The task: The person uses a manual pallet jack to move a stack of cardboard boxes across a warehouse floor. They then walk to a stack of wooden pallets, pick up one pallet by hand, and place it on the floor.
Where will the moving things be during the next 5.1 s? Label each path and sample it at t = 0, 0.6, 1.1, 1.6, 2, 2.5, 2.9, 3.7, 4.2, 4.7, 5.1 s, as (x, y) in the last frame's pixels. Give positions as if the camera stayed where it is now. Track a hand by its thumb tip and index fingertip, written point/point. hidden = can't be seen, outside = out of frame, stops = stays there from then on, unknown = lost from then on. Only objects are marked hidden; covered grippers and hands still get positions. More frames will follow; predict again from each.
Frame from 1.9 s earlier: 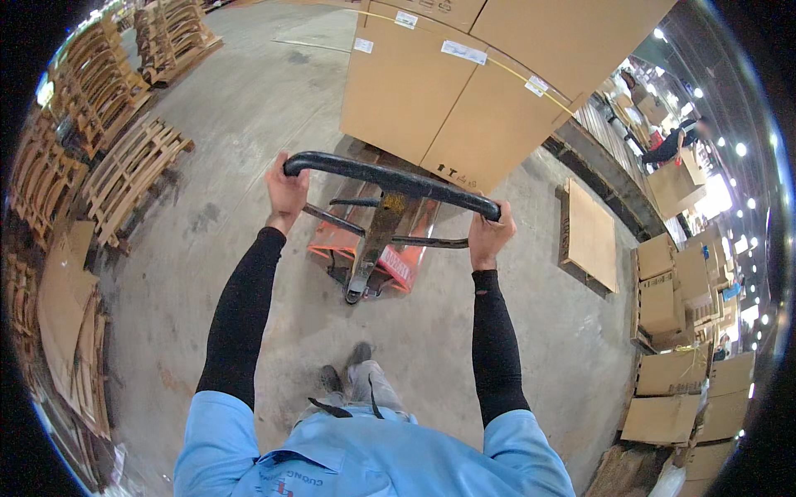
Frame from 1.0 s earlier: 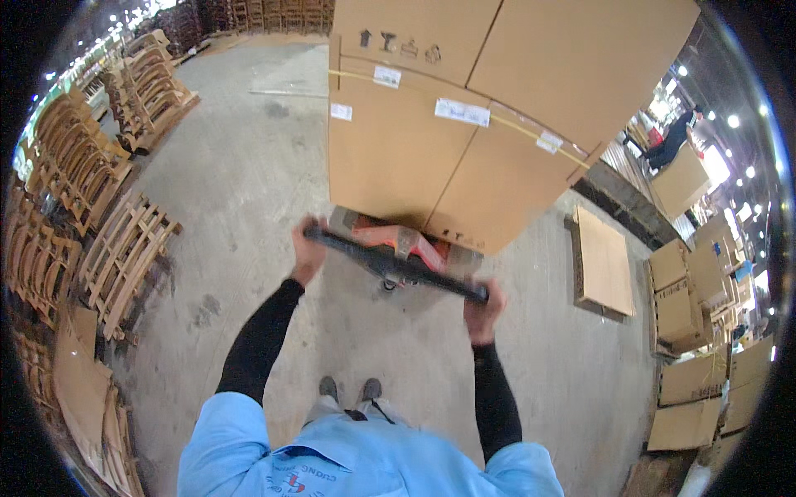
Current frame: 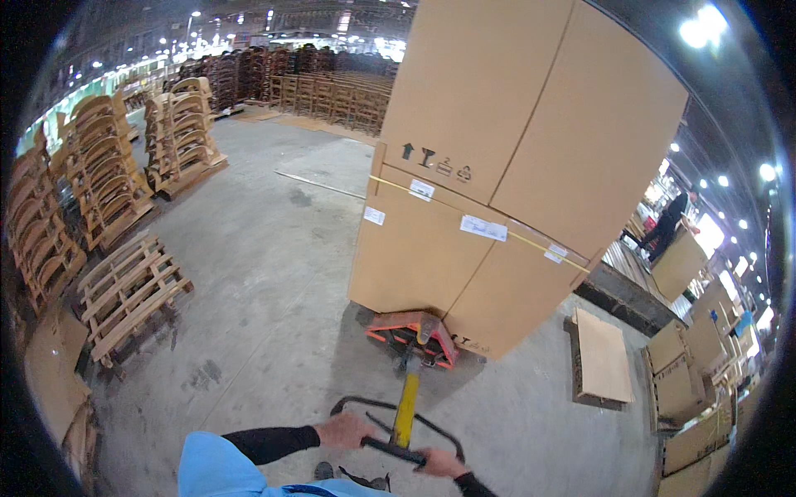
orange manual pallet jack: (413, 360) (421, 364) (413, 370) (414, 365) (419, 369) (410, 370) (412, 368) (417, 371) (419, 375) stops
strapped stack of tall cardboard boxes: (493, 205) (505, 209) (497, 209) (495, 207) (503, 213) (494, 209) (492, 213) (497, 215) (504, 217) stops
left hand: (362, 443)/(364, 435) (354, 457)/(356, 450) (345, 472)/(347, 463) (375, 442)/(379, 427) (366, 462)/(367, 450) (354, 474)/(356, 464) (387, 424)/(388, 413) (392, 422)/(398, 404) (370, 463)/(367, 456) (371, 465)/(369, 459) (397, 427)/(395, 416)
right hand: (417, 471)/(418, 458) (409, 479)/(407, 469) (399, 490)/(401, 480) (424, 463)/(423, 446) (411, 481)/(412, 465) (394, 491)/(394, 477) (434, 445)/(437, 423) (438, 440)/(443, 424) (413, 480)/(423, 474) (417, 483)/(423, 476) (443, 446)/(457, 438)

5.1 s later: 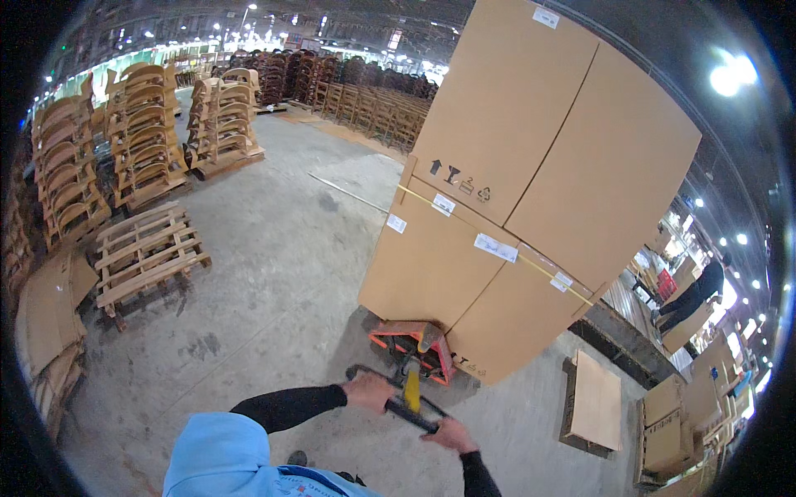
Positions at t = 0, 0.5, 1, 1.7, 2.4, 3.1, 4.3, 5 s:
left hand: (379, 411)/(379, 402) (332, 458)/(334, 451) (364, 431)/(366, 422) (372, 417)/(378, 407) (387, 411)/(394, 398) (395, 406)/(406, 390) (334, 462)/(335, 456) (335, 465)/(334, 458)
right hand: (419, 440)/(435, 437) (371, 481)/(382, 480) (401, 461)/(414, 455) (414, 445)/(428, 441) (422, 435)/(434, 428) (428, 429)/(438, 419) (367, 483)/(377, 478) (370, 480)/(377, 473)

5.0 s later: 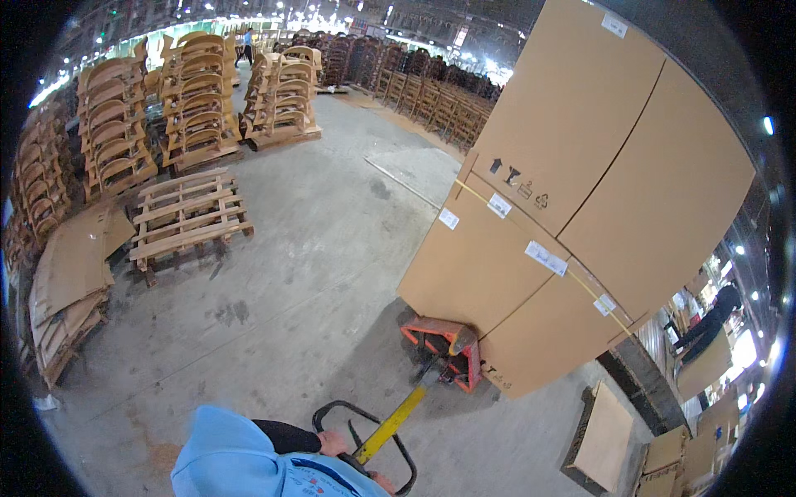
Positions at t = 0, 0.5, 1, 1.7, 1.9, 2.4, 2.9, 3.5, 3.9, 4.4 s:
orange manual pallet jack: (430, 375) (444, 369) (446, 371) (448, 375) (464, 373) (459, 386) (461, 395) (456, 403) (456, 418) (451, 447)
strapped stack of tall cardboard boxes: (556, 239) (560, 242) (565, 242) (565, 247) (573, 251) (569, 254) (575, 263) (578, 268) (588, 282) (600, 307)
left hand: (343, 455)/(344, 448) (399, 425)/(412, 413) (387, 437)/(394, 427) (378, 439)/(379, 428) (423, 408)/(424, 393) (348, 442)/(346, 427) (329, 442)/(328, 430) (345, 451)/(343, 439) (361, 439)/(361, 428) (351, 468)/(349, 458)
right hand: (374, 477)/(384, 471) (427, 451)/(436, 440) (411, 461)/(420, 452) (406, 463)/(414, 457) (450, 434)/(465, 428) (380, 474)/(386, 468) (369, 474)/(373, 471) (380, 479)/(385, 476) (397, 472)/(401, 468) outside/(399, 494)

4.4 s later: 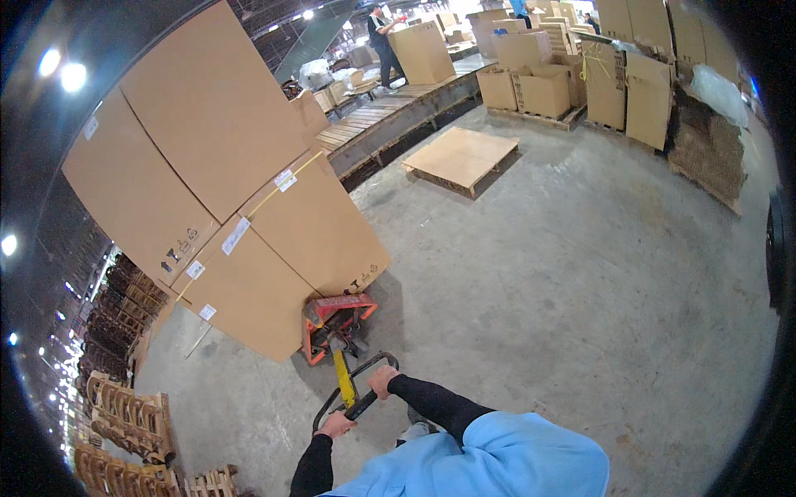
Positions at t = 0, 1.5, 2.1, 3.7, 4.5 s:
orange manual pallet jack: (337, 342) (463, 380) (529, 435) hidden hidden
strapped stack of tall cardboard boxes: (224, 224) (296, 201) (371, 239) hidden hidden
left hand: (358, 423)/(351, 423) (488, 466)/(475, 464) outside unknown
right hand: (387, 392)/(385, 388) (532, 423)/(529, 416) (660, 471)/(659, 468) unknown

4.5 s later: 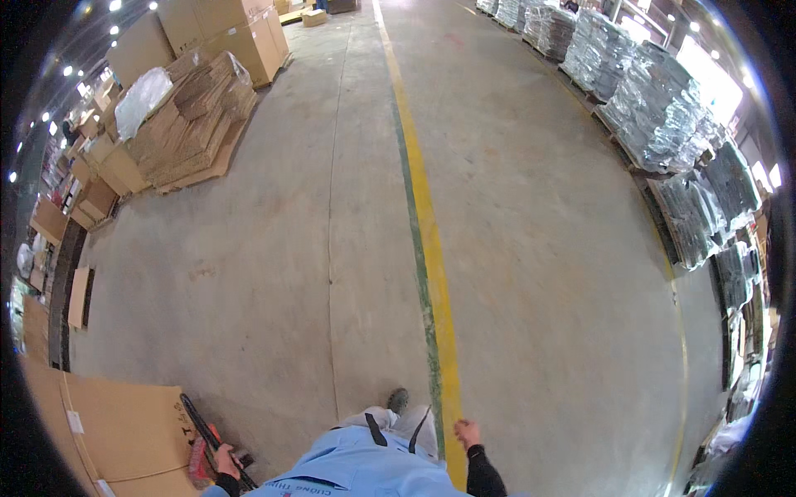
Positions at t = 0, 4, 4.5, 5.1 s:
orange manual pallet jack: (211, 454) hidden hidden (405, 7)
strapped stack of tall cardboard boxes: (106, 435) hidden hidden outside
right hand: (455, 425)/(455, 424) (447, 28)/(448, 30) (440, 22)/(440, 24) (427, 13)/(428, 14)

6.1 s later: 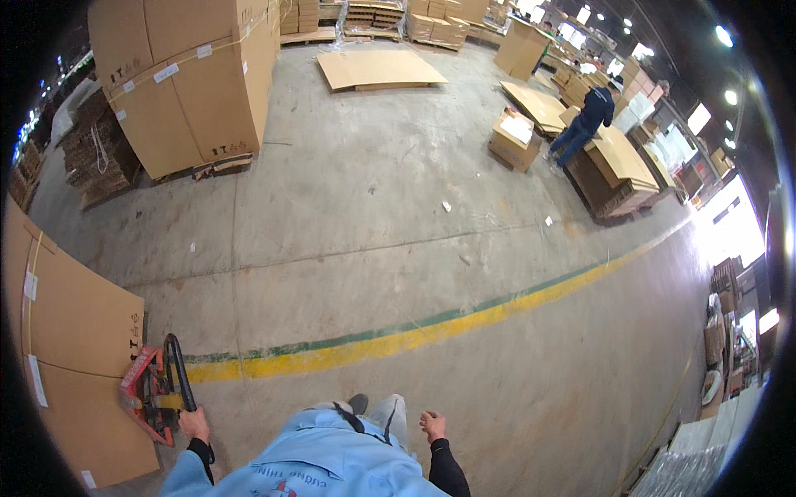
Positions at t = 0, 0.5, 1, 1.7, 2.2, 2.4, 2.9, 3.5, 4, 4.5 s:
orange manual pallet jack: (158, 395) (203, 368) (218, 327) hidden hidden hidden hidden hidden hidden hidden
strapped stack of tall cardboard boxes: (62, 360) (83, 340) (105, 292) (186, 127) hidden hidden hidden hidden hidden hidden
left hand: (198, 413)/(191, 416) (256, 403)/(248, 409) (307, 379)/(289, 392) (307, 164)/(291, 179) (293, 133)/(280, 143) (277, 116)/(268, 121) (279, 78)/(270, 84) (281, 57)/(276, 59) (292, 48)/(287, 51) (307, 40)/(303, 42)
right hand: (421, 414)/(423, 412) (457, 321)/(458, 322) (438, 261)/(438, 263) (383, 146)/(386, 152) (367, 110)/(370, 115) (345, 91)/(348, 96) (332, 68)/(334, 72) (328, 56)/(330, 60) (331, 44)/(333, 47) (340, 40)/(342, 44)

